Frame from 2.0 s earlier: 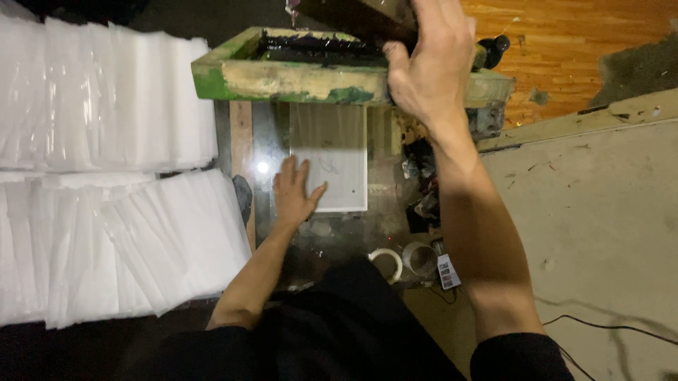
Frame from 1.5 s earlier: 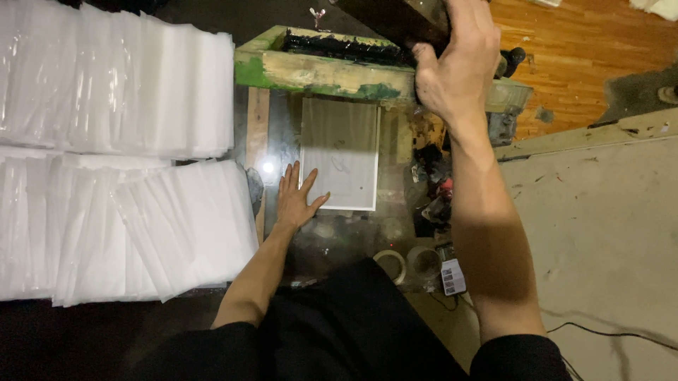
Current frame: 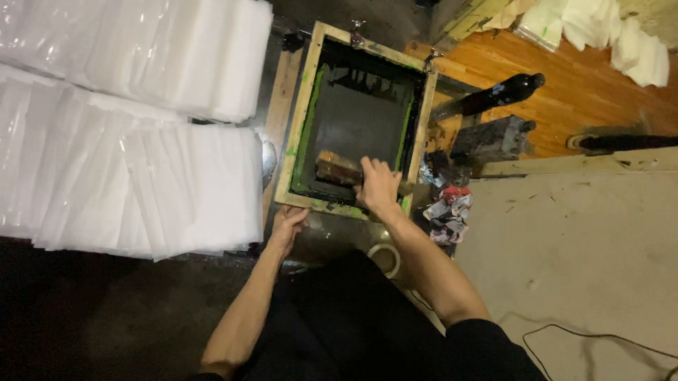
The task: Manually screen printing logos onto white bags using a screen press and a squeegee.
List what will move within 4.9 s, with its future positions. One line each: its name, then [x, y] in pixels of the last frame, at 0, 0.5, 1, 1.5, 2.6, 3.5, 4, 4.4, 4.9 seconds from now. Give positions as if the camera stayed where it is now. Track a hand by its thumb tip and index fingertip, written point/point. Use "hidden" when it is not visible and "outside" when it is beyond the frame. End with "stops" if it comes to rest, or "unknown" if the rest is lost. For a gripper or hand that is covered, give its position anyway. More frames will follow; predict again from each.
wooden screen printing frame: [357, 123] [356, 127] [385, 98] [448, 41] [450, 31] [445, 27] [454, 9] [455, 14] [394, 83]
wooden squeegee: [362, 176] [379, 76] [426, 139] outside outside outside outside outside [432, 114]
white plastic bag: hidden hidden [354, 176] [342, 143] [246, 132] [124, 90] [124, 90] hidden hidden
white plastic bag: hidden hidden hidden hidden hidden [291, 192] [346, 134] [355, 137] [352, 176]
left hand: [311, 206]/[302, 203] [304, 216]/[301, 213] [328, 172]/[319, 170] [293, 161]/[290, 167] [203, 154]/[207, 161] [314, 209]/[316, 189] [374, 159]/[372, 135] [377, 165]/[377, 140] [336, 180]/[320, 159]
right hand: [360, 192]/[362, 168] [382, 88]/[377, 72] [439, 162]/[444, 133] [528, 21]/outside [536, 4]/outside [524, 7]/outside [522, 2]/outside [522, 9]/outside [455, 126]/[456, 105]

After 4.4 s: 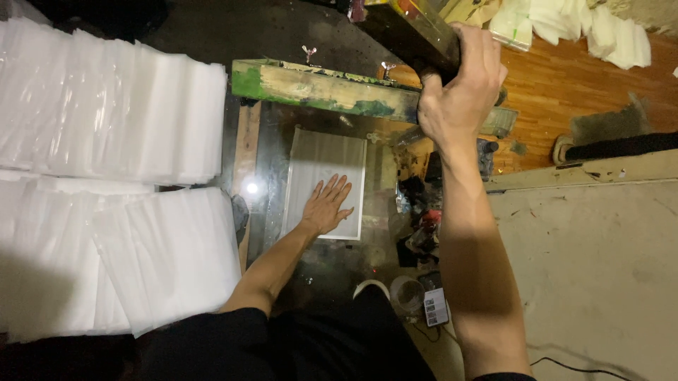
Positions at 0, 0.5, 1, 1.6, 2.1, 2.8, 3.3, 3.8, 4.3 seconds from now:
wooden screen printing frame: [369, 95] [339, 148] [316, 177] [316, 177] [316, 177] [347, 129] [368, 74] [368, 79] [364, 102]
wooden squeegee: [415, 37] [374, 179] [345, 104] [333, 229] [335, 128] [413, 82] outside [430, 4] [403, 36]
white plastic bag: [326, 184] [324, 228] hidden hidden hidden [326, 186] [289, 187] [53, 162] [57, 152]
left hand: [351, 209]/[349, 183] [308, 234]/[289, 216] [289, 257]/[281, 250] [283, 262]/[281, 260] [277, 265]/[275, 251] [283, 207]/[278, 211] [244, 211]/[245, 219] [64, 232]/[39, 233] [287, 268]/[284, 244]
right hand: [434, 81]/[447, 35] [399, 188]/[395, 169] [342, 122]/[344, 101] [333, 243]/[332, 221] [338, 148]/[335, 127] [429, 115]/[434, 80] [449, 42]/outside [448, 43]/[465, 40] [425, 76]/[436, 37]

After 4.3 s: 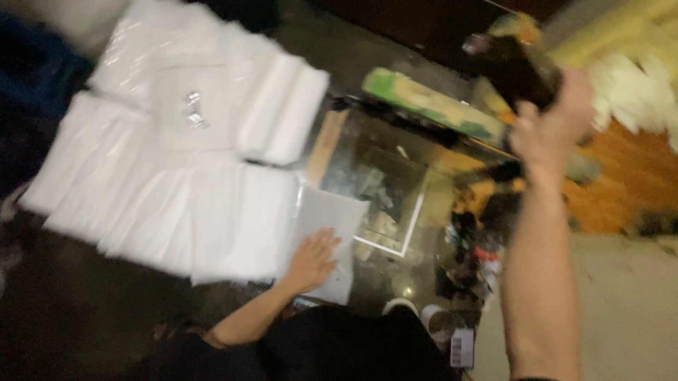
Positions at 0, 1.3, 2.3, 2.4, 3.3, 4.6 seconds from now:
wooden screen printing frame: [466, 119] [401, 177] [385, 187] [385, 187] [405, 174] [465, 116]
wooden squeegee: [517, 72] [398, 229] [385, 226] [384, 226] [407, 222] [529, 62]
white plastic bag: [324, 243] hidden hidden hidden hidden [172, 115]
left hand: [335, 259]/[338, 236] [355, 240]/[333, 228] [331, 250]/[329, 247] [326, 250]/[326, 247] [338, 240]/[332, 238] [266, 233]/[264, 211]
right hand: [527, 108]/[547, 78] [415, 231]/[411, 214] [376, 238]/[385, 215] [376, 242]/[385, 217] [414, 235]/[415, 214] [535, 103]/[566, 79]

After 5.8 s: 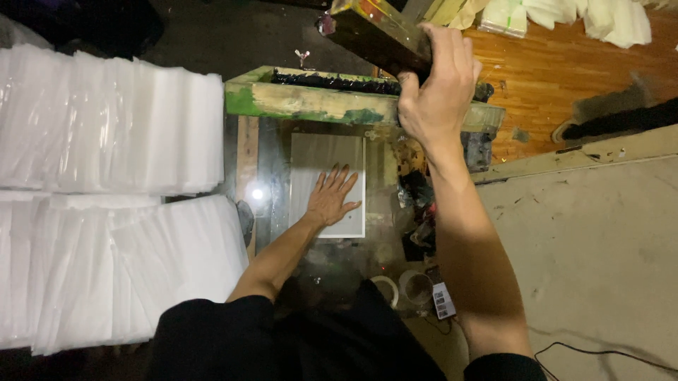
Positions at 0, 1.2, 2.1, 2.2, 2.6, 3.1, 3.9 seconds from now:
wooden screen printing frame: [360, 101] [322, 172] [333, 166] [336, 155] [363, 116] [353, 88] [365, 106]
wooden squeegee: [383, 40] [337, 218] [347, 208] [361, 185] [394, 57] [401, 14] [383, 36]
white plastic bag: [327, 185] hidden hidden [320, 232] [327, 190] [17, 202] outside
left hand: [359, 202]/[355, 176] [296, 256]/[294, 261] [302, 258]/[294, 238] [305, 240]/[297, 220] [282, 215]/[282, 218] [18, 254]/[7, 265] [327, 222]/[319, 195]
right hand: [406, 82]/[419, 36] [335, 233]/[333, 210] [366, 218]/[354, 196] [384, 204]/[371, 178] [418, 95]/[415, 48] [423, 48]/[437, 33] [406, 66]/[415, 25]

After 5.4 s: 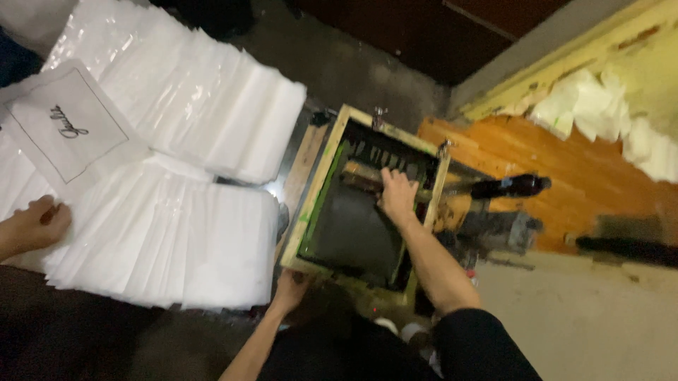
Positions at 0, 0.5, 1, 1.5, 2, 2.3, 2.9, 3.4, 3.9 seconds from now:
wooden screen printing frame: [366, 203] [366, 203] [366, 203] [410, 185] [459, 147] [441, 139] [448, 158] [448, 150] [393, 191]
wooden squeegee: [387, 183] [363, 257] [389, 164] [451, 190] [518, 96] [509, 97] [503, 118] [499, 107] [415, 230]
white plastic bag: hidden hidden hidden [365, 229] [275, 193] [126, 164] [115, 163] hidden hidden
white plastic bag: hidden hidden hidden hidden hidden hidden [309, 261] [366, 211] [359, 259]
left hand: [310, 273]/[305, 267] [311, 271]/[311, 270] [309, 273]/[310, 271] [333, 223]/[326, 206] [232, 224]/[231, 230] [107, 216]/[79, 221] [308, 271]/[313, 251] [373, 225]/[372, 201] [350, 261]/[335, 241]
right hand: [380, 203]/[383, 176] [358, 273]/[361, 249] [390, 172]/[386, 161] [462, 224]/[472, 195] [518, 134]/[546, 108] [515, 129]/[542, 105] [508, 148]/[532, 122] [509, 140]/[530, 112] [427, 245]/[431, 227]

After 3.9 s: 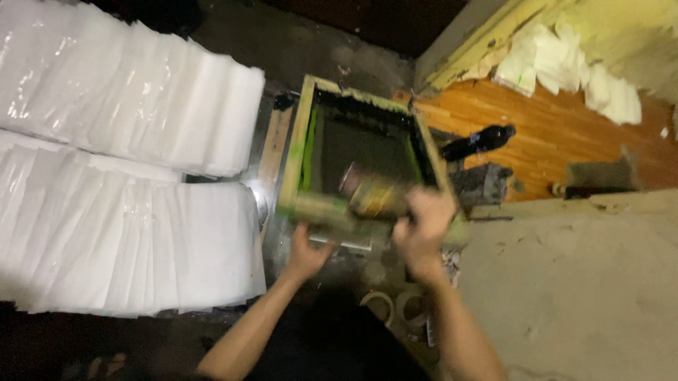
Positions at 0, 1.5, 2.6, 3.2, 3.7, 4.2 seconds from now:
wooden screen printing frame: [366, 164] [343, 177] [401, 101] [395, 103] [413, 112] [413, 110]
wooden squeegee: [390, 197] [362, 136] [468, 51] [458, 46] [443, 54] [442, 51]
white plastic bag: [344, 237] hidden [199, 177] [59, 171] stops
white plastic bag: hidden hidden hidden [216, 242] [345, 187] [346, 186]
left hand: [335, 241]/[318, 224] [303, 260]/[300, 258] [159, 214]/[164, 228] [227, 254]/[228, 231] [354, 204]/[352, 183] [356, 203]/[353, 180]
right hand: [404, 210]/[405, 191] [368, 142]/[361, 130] [474, 94]/[478, 75] [467, 77]/[482, 64] [458, 91]/[477, 53] [456, 91]/[475, 56]

